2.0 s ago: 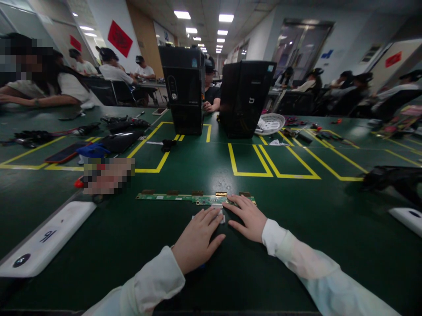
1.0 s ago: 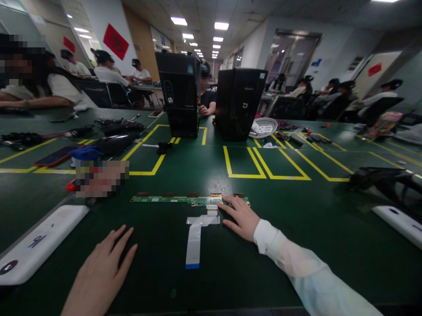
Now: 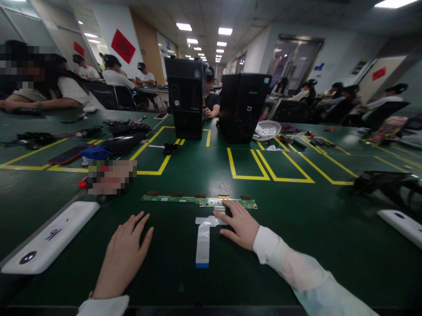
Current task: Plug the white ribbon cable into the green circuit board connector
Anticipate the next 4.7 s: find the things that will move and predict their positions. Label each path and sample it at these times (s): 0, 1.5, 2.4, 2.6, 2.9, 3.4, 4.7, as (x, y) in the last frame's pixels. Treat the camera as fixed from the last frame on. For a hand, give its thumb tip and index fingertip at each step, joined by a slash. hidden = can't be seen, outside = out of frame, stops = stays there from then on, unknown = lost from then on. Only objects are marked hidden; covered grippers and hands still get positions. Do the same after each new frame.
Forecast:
white ribbon cable: (204, 233) (324, 206) (319, 204) (298, 200) (248, 199) (184, 247) (182, 249)
long green circuit board: (199, 201) (337, 199) (345, 203) stops
right hand: (220, 232)/(213, 212) (338, 212)/(344, 210) (332, 208)/(336, 207) (311, 205)/(311, 198) (261, 200)/(257, 190) (202, 251)/(196, 220) (318, 190)/(330, 195)

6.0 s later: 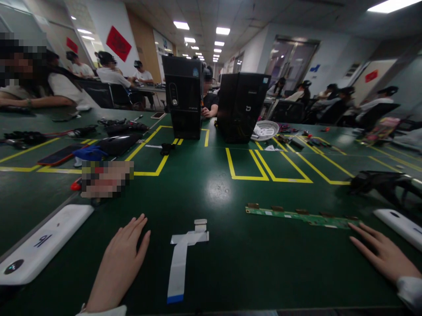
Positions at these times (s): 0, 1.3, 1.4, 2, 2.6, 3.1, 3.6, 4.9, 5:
white ribbon cable: (181, 252) (181, 252) (181, 252) (181, 252) (199, 240) (200, 239) (200, 239) (197, 237) (197, 237)
long green circuit board: (298, 216) (189, 199) (189, 200) (191, 199) (192, 202) (192, 201) (192, 201) (191, 204) (191, 204)
left hand: (149, 234)/(146, 219) (150, 234)/(146, 219) (150, 234)/(147, 219) (186, 254)/(197, 231) (219, 245)/(221, 221) (219, 245)/(220, 219) (219, 241)/(219, 219) (172, 229)/(173, 217) (161, 237)/(162, 221)
right hand: (356, 239)/(347, 220) (230, 216)/(233, 199) (229, 217)/(227, 202) (221, 220)/(218, 204) (225, 223)/(220, 208) stops

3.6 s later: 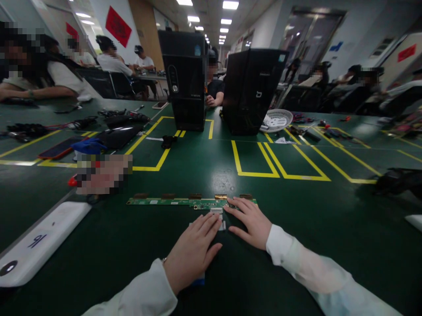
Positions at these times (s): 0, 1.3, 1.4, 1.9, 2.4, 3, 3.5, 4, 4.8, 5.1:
white ribbon cable: (202, 240) (199, 238) (199, 238) (199, 238) (201, 238) (271, 253) (322, 226) (318, 215) (313, 199) (264, 195)
long green circuit board: (193, 203) (191, 211) (191, 212) (190, 211) (189, 214) (270, 225) (345, 218) (357, 215) (376, 209) (376, 209)
left hand: (222, 246)/(223, 220) (171, 231)/(174, 216) (160, 238)/(162, 220) (152, 238)/(146, 219) (154, 235)/(149, 217) stops
right hand: (230, 228)/(224, 208) (230, 225)/(224, 207) (230, 225)/(224, 207) (217, 239)/(209, 214) (219, 241)/(211, 217) (295, 255)/(282, 235) (347, 243)/(340, 228) unknown

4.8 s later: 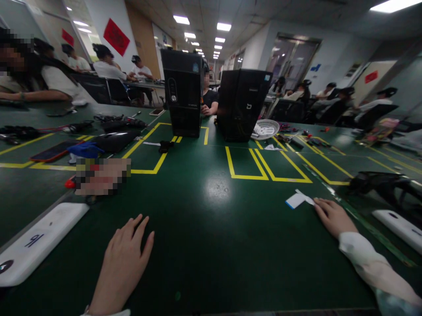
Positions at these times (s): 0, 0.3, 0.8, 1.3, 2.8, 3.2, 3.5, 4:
white ribbon cable: (298, 199) (255, 196) (178, 250) (173, 257) stops
long green circuit board: (343, 203) (343, 203) (343, 203) (343, 203) (317, 208) (309, 208) (295, 202) (258, 198)
right hand: (315, 205)/(312, 201) (270, 197)/(265, 191) (200, 243)/(192, 226) (199, 255)/(189, 232) (316, 227)/(317, 212) (347, 233)/(357, 231) (334, 229)/(338, 220) (298, 215)/(295, 202)

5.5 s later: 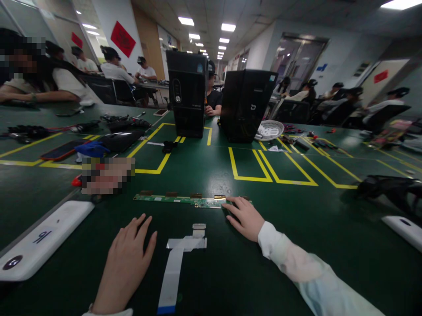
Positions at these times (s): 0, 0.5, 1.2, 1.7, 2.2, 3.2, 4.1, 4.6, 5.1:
white ribbon cable: (176, 259) (176, 259) (185, 252) (200, 240) (201, 240) (196, 236) (194, 238) (195, 237) (233, 247)
long green circuit board: (193, 201) (190, 204) (192, 204) (193, 203) (192, 202) (194, 202) (195, 204) (192, 203) (224, 213)
left hand: (155, 234)/(149, 218) (154, 234)/(148, 218) (203, 248)/(211, 229) (214, 237)/(218, 220) (214, 236)/(217, 219) (220, 235)/(219, 217) (154, 244)/(151, 224) (149, 232)/(146, 218) (148, 232)/(147, 218)
right hand: (228, 217)/(222, 205) (226, 227)/(219, 207) (226, 227)/(219, 209) (226, 227)/(219, 209) (226, 227)/(219, 209) (227, 228)/(219, 209) (227, 227)/(220, 208) (215, 237)/(208, 216) (251, 244)/(241, 226)

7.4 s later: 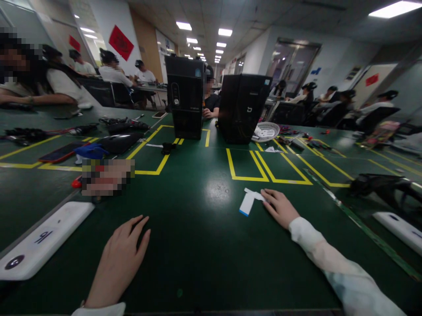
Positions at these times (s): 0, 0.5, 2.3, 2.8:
white ribbon cable: (250, 199) (180, 250) (177, 255) (177, 255)
long green circuit board: (344, 206) (344, 206) hidden (323, 213)
right hand: (264, 202)/(260, 193) (202, 247)/(193, 225) unknown

